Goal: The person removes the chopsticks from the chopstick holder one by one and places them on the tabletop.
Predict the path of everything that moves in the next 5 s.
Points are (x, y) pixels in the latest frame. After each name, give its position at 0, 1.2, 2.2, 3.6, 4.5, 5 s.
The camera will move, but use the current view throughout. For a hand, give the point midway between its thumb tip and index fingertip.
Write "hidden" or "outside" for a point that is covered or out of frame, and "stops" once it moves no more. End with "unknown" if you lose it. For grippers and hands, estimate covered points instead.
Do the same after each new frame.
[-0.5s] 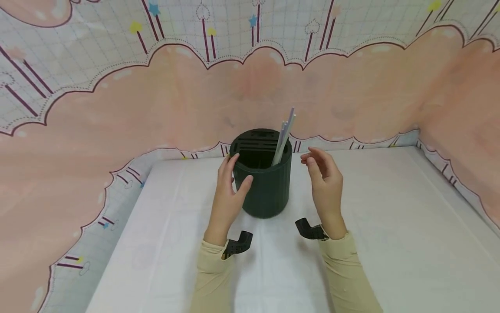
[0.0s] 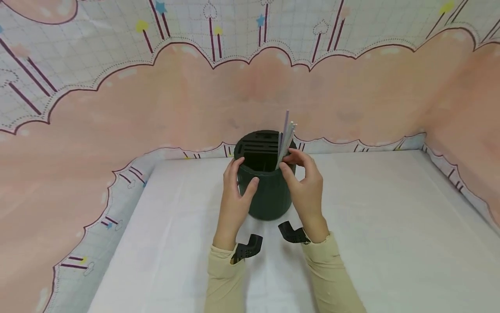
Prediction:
light green chopstick: hidden hidden (265, 169) (375, 155) (334, 176) (331, 184)
right hand: (280, 157) (276, 161) (258, 171) (372, 147) (327, 166) (325, 174)

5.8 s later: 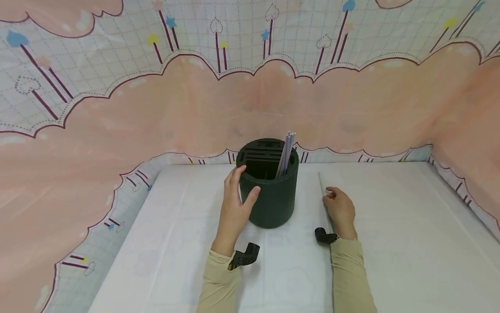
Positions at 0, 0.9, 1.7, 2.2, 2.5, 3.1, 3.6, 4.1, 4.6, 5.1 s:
purple chopstick: hidden hidden hidden (273, 179) (286, 172) (297, 173) (373, 161) (388, 172) (355, 186) (341, 185)
right hand: (321, 193) (336, 167) (282, 166) (272, 174) (281, 170) (301, 163) (371, 160) (375, 161) (338, 172) (331, 185)

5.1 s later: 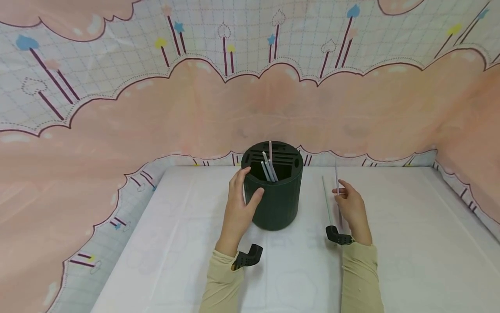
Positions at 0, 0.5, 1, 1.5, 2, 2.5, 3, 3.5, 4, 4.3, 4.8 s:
purple chopstick: (338, 193) (335, 204) (336, 209) stops
purple chopstick: hidden hidden hidden hidden hidden hidden (273, 175) (286, 167) (299, 160) (324, 149) (397, 152)
right hand: (333, 187) (329, 195) (332, 195) (327, 176) (294, 178) (269, 173) (270, 176) (278, 169) (291, 154) (319, 139) (401, 142)

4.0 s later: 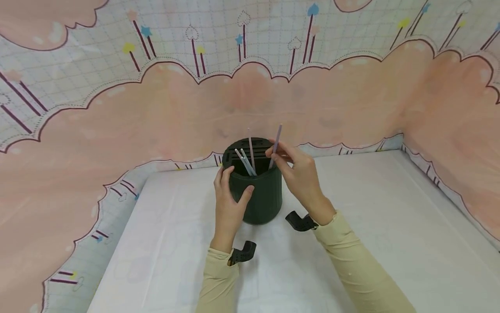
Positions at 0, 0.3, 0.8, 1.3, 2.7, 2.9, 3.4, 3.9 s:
purple chopstick: (274, 153) (295, 140) (361, 138) (348, 164) (331, 190) (328, 192) (326, 195) (325, 196)
right hand: (266, 148) (290, 131) (363, 128) (346, 153) (324, 183) (322, 185) (317, 190) (317, 191)

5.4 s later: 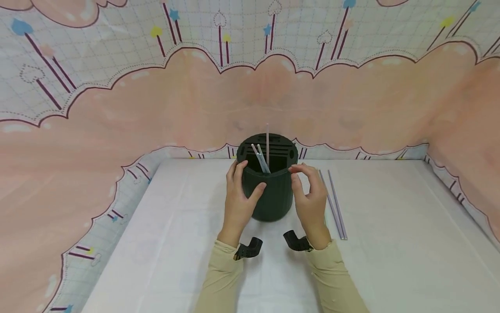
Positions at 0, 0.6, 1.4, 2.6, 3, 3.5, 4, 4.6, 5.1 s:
light blue chopstick: hidden hidden (283, 153) (317, 176) (310, 144) (375, 105) (374, 127) (381, 136) (357, 172)
right hand: (289, 171) (262, 172) (267, 169) (294, 170) (304, 158) (367, 153) (380, 160) (358, 166) (344, 185)

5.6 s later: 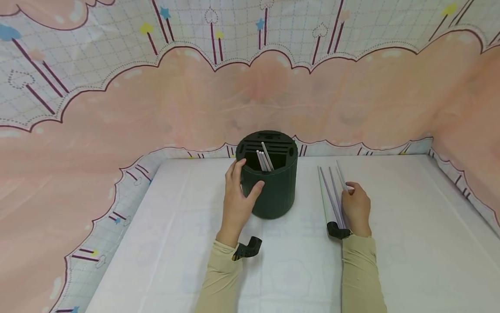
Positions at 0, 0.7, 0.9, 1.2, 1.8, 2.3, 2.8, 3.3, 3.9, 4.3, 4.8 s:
light green chopstick: (269, 158) (269, 158) (269, 158) (269, 158) (269, 158) (269, 163) (283, 165) (298, 162) (355, 156) (376, 155) (336, 178)
right hand: (342, 187) (344, 183) (343, 173) (320, 160) (273, 165) (263, 169) (272, 167) (290, 160) (356, 153) (372, 150) (338, 158)

